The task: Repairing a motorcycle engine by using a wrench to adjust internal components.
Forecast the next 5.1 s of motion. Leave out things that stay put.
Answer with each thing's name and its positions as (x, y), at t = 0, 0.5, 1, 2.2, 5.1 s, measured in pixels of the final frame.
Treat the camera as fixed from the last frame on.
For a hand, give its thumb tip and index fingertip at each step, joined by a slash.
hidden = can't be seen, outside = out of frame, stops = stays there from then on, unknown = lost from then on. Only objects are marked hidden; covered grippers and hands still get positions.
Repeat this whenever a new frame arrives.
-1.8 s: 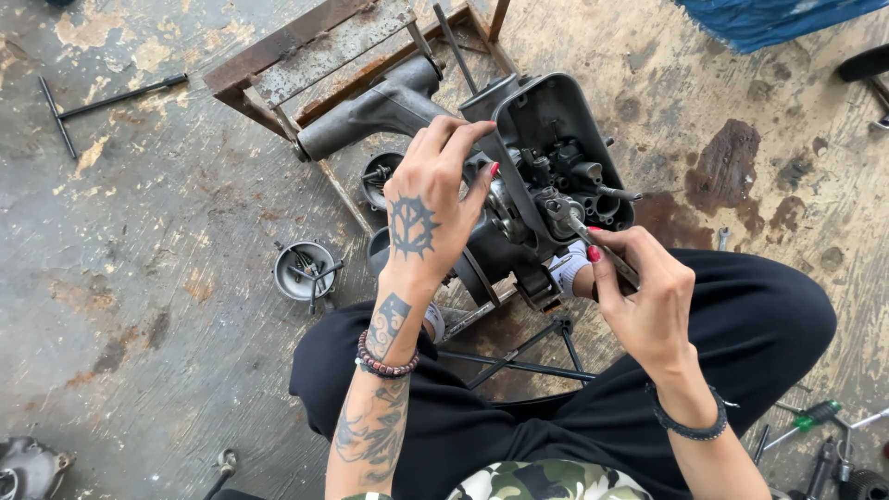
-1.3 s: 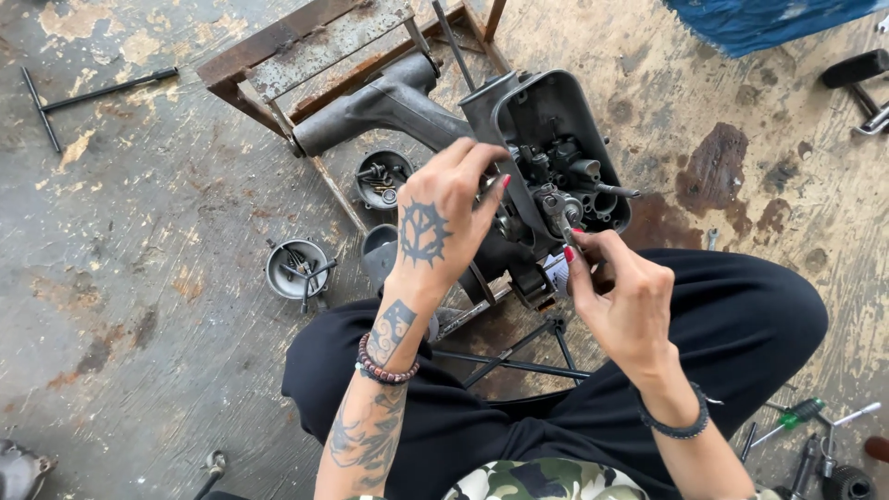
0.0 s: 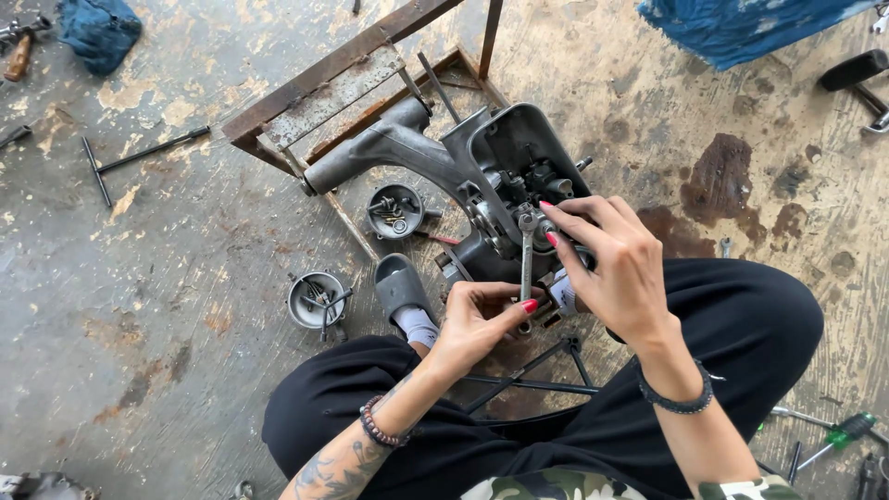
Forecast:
silver combination wrench: (526, 267) (487, 250) (471, 212) (503, 168) (707, 79)
left hand: (538, 302)/(538, 289) (473, 267)/(475, 267) (454, 211)/(452, 213) (412, 138)/(410, 146) (374, 263)/(363, 266)
right hand: (553, 230)/(541, 211) (623, 215)/(620, 199) (705, 208)/(699, 192) (500, 178)/(471, 103) (716, 77)/outside

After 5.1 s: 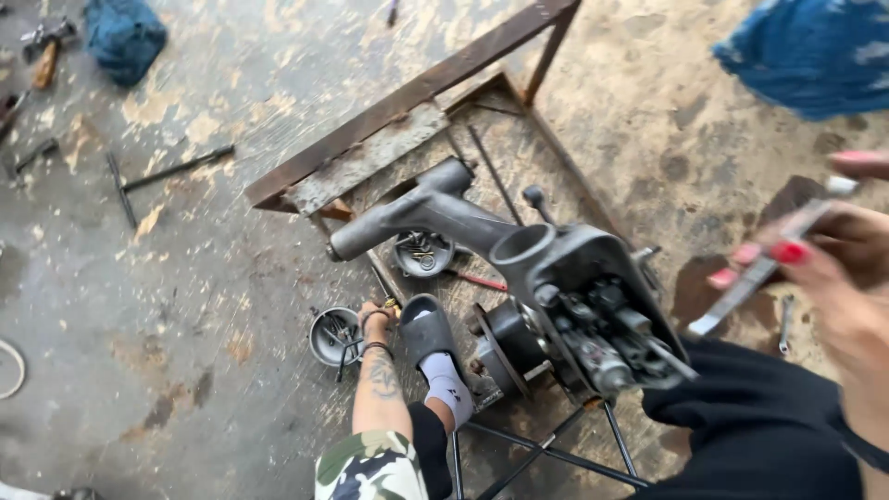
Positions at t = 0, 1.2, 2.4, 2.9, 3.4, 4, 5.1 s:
silver combination wrench: (768, 260) (597, 275) (591, 277) (584, 283) (584, 288) (581, 285) (625, 291)
left hand: (397, 304)/(385, 304) (554, 293)/(549, 287) (570, 315)/(571, 301) (568, 317)/(570, 303) (568, 321)/(568, 304) (572, 315)/(569, 298) (577, 320)/(577, 300)
right hand: (778, 262)/(817, 173) (594, 260)/(606, 217) (588, 269)/(598, 222) (580, 277)/(581, 229) (573, 278)/(573, 234) (573, 278)/(571, 230) (627, 284)/(659, 241)

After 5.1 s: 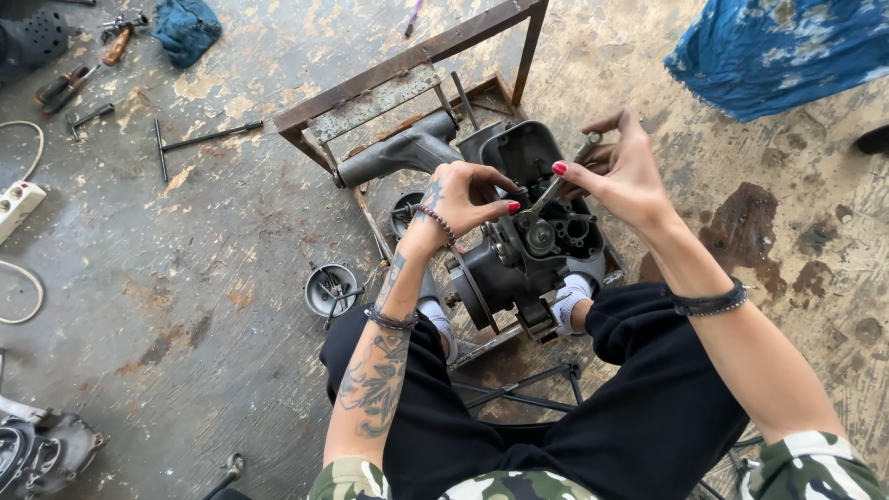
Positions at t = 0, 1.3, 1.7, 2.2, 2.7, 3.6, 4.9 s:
silver combination wrench: (561, 178) (535, 163) (538, 164) (567, 177) (563, 153) (524, 164) (532, 166)
left hand: (519, 209)/(520, 192) (489, 161)/(478, 124) stops
right hand: (560, 168)/(589, 129) (532, 148)/(535, 109) (537, 153)/(542, 114) (569, 165)/(588, 142) (564, 127)/(577, 105) (518, 155)/(520, 109) (527, 155)/(537, 115)

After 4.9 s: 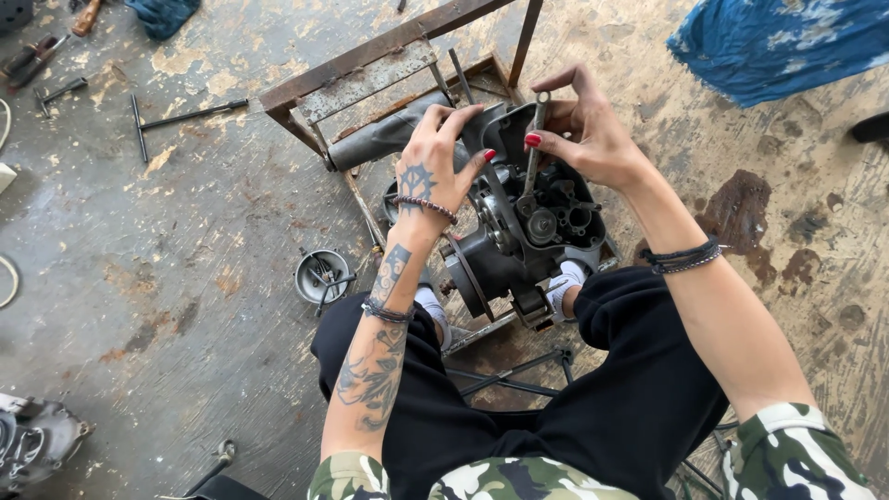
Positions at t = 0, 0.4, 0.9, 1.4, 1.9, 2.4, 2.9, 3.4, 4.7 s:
silver combination wrench: (535, 151) (560, 152) (533, 152) (511, 160) (511, 162) (510, 162) (523, 158) (560, 163) (508, 163)
right hand: (530, 140)/(542, 97) (556, 137)/(582, 100) (530, 139)/(537, 90) (502, 148)/(487, 106) (499, 147)/(486, 104) (497, 147)/(486, 108) (510, 142)/(515, 105) (557, 145)/(591, 113) (492, 151)/(484, 108)

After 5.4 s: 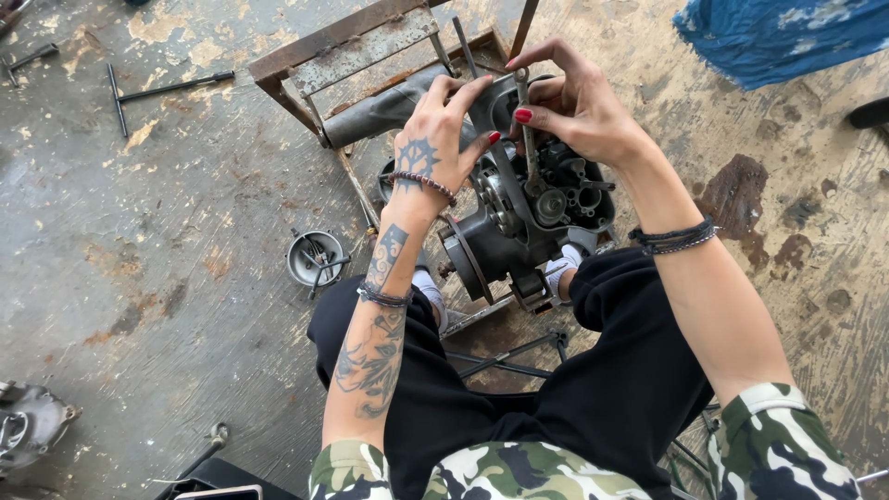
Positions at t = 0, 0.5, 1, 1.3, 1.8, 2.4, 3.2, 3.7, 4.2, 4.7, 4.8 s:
silver combination wrench: (528, 132) (531, 133) (559, 139) (588, 134) (529, 131) (526, 132) (546, 131) (590, 107) (532, 127) (523, 129) (522, 130)
right hand: (514, 116)/(513, 71) (516, 117)/(518, 72) (556, 121)/(584, 86) (596, 111)/(629, 80) (521, 110)/(521, 60) (512, 114)/(508, 68) (538, 117)/(555, 75) (589, 82)/(618, 43) (522, 107)/(524, 58) (508, 108)/(503, 70) (509, 107)/(504, 72)

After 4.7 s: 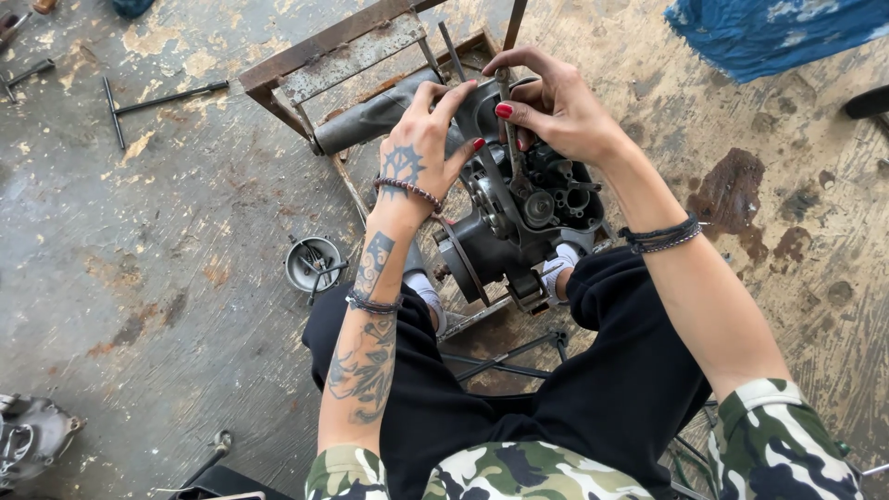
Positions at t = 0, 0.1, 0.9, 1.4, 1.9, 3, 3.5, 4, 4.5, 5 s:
silver combination wrench: (510, 132) (509, 132) (518, 131) (548, 137) (584, 117) (506, 138) (539, 130) (574, 154) (587, 86) (602, 85)
left hand: (478, 141)/(473, 84) (478, 142)/(472, 84) (475, 142)/(473, 82) (474, 142)/(472, 84) (474, 140)/(472, 82) (475, 144)/(468, 82) (522, 178)/(495, 171) (510, 176)/(508, 170) (532, 201)/(517, 185) (532, 203)/(529, 185)
right hand: (494, 111)/(488, 74) (494, 111)/(488, 75) (509, 114)/(507, 84) (540, 121)/(558, 98) (576, 96)/(602, 58) (495, 119)/(485, 88) (527, 108)/(545, 85) (576, 130)/(601, 122) (590, 50)/(619, 25) (611, 52)/(635, 46)

